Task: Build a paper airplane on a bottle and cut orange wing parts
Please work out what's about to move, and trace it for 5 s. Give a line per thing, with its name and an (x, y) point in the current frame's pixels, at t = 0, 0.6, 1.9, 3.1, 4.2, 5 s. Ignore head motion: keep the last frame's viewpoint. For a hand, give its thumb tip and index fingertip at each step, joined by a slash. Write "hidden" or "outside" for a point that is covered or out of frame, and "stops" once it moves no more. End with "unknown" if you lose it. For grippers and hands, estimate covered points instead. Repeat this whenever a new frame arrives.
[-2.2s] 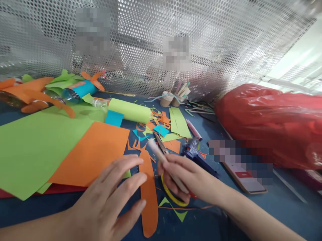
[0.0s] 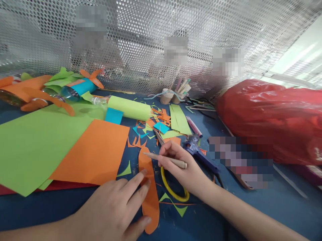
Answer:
orange paper wing strip: (149, 189) (151, 191) (159, 195) (146, 205) (145, 197) (144, 197)
beige marker pen: (166, 160) (170, 157) (182, 147) (167, 172) (161, 172) (160, 172)
left hand: (151, 209)/(148, 186) (150, 212)/(151, 185) (148, 176)/(149, 183) (139, 220)/(145, 204) (137, 213)/(142, 196) (137, 214)/(142, 197)
right hand: (158, 155)/(162, 156) (163, 149)/(161, 152) (181, 136)/(176, 139) (159, 164)/(163, 167) (154, 163)/(163, 171) (154, 163)/(162, 171)

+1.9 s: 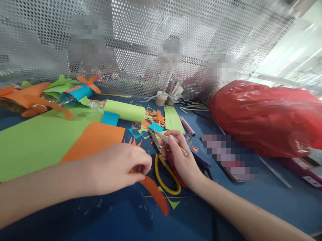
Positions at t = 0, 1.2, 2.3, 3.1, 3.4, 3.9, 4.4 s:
orange paper wing strip: (150, 186) (140, 197) (139, 191) stops
beige marker pen: (171, 143) (158, 166) (154, 168) (153, 168) (153, 166) (156, 164) (162, 164)
left hand: (141, 170)/(142, 177) (133, 209)/(140, 198) (131, 203)/(137, 191) (131, 205)/(137, 192) (130, 205)/(136, 193) (132, 206)/(138, 192) (132, 207)/(137, 193)
right hand: (169, 134)/(166, 136) (150, 159)/(155, 162) (147, 159)/(155, 166) (147, 160)/(154, 166) (147, 158)/(153, 165) (150, 157)/(157, 163) (155, 156)/(162, 162)

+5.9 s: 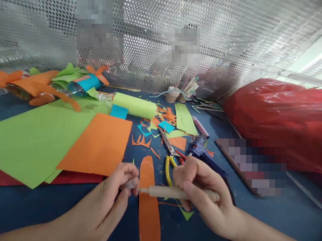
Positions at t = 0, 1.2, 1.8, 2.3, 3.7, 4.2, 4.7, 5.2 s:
orange paper wing strip: (149, 201) (149, 201) (149, 201) (149, 201) (151, 188) (167, 194) (169, 192) (162, 189)
beige marker pen: (180, 193) (159, 179) (176, 128) (183, 128) stops
small translucent pen cap: hidden (136, 181) (173, 121) (181, 119) stops
scissors with yellow and red handles: (175, 158) (175, 158) (175, 158) (176, 159) (182, 175) (192, 184) (187, 179) (188, 180)
right hand: (184, 179)/(189, 193) (165, 175)/(168, 180) (176, 142)/(174, 131) (180, 168)/(178, 161) (181, 211)/(157, 166) (203, 238)/(159, 164) (198, 228)/(159, 168) (194, 228)/(159, 176)

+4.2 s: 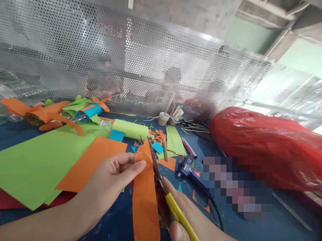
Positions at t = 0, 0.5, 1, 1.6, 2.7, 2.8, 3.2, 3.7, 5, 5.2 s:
orange paper wing strip: (145, 195) (146, 193) (142, 193) (131, 189) (119, 175) (118, 173) (123, 162) (133, 152) (110, 169) (111, 166)
scissors with yellow and red handles: (166, 191) (164, 190) (163, 189) (161, 188) (164, 184) (163, 183) (163, 176) (167, 183) (164, 185) (164, 184)
left hand: (151, 161)/(151, 169) (150, 161)/(152, 169) (148, 161)/(150, 169) (145, 159)/(143, 165) (141, 150)/(142, 154) (140, 150)/(141, 155) (134, 147)/(130, 141) (149, 176)/(151, 168) (133, 159)/(134, 180) (132, 157)/(134, 173)
right hand: (170, 231)/(147, 182) (170, 228)/(148, 186) (164, 223)/(147, 194) (165, 219)/(160, 207) (162, 207)/(168, 205) (161, 206)/(168, 205) (160, 190)/(170, 198) (178, 195)/(163, 203) (167, 211)/(152, 191) (165, 201)/(158, 198)

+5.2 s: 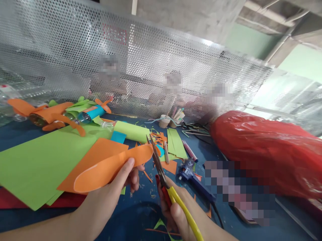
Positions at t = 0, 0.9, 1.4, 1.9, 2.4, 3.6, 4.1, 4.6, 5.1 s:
orange paper wing strip: (113, 168) (114, 153) (115, 146) hidden hidden (120, 136) (121, 138) (130, 148) (148, 180)
scissors with yellow and red handles: (167, 187) (167, 187) (166, 187) (165, 188) (164, 189) (159, 191) (163, 194) (168, 174) (169, 174)
left hand: (135, 160)/(136, 175) (130, 150)/(131, 162) (128, 148)/(128, 156) unknown
right hand: (167, 205)/(160, 201) (168, 199)/(167, 205) (166, 199)/(169, 205) (164, 203)/(168, 207) (164, 207)/(166, 208) (155, 206)/(162, 212) (165, 224)/(164, 215) (163, 178)/(171, 182) (161, 181)/(159, 170)

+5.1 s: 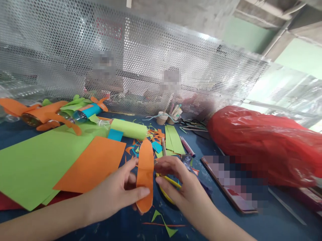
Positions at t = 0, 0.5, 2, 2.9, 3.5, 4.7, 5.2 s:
orange paper wing strip: (145, 175) (151, 187) (150, 169) (150, 171) (153, 177) (148, 174) (146, 174)
left hand: (151, 187)/(149, 165) (147, 175)/(146, 180) (149, 173)/(144, 173) (148, 180)/(147, 177) (143, 177)/(149, 177) (146, 170)/(148, 172) (145, 171)/(137, 179)
right hand: (158, 176)/(156, 166) (153, 178)/(152, 177) (151, 188)/(150, 177) (154, 177)/(159, 175) (157, 178)/(155, 173) (152, 176)/(152, 178) (153, 176)/(156, 177)

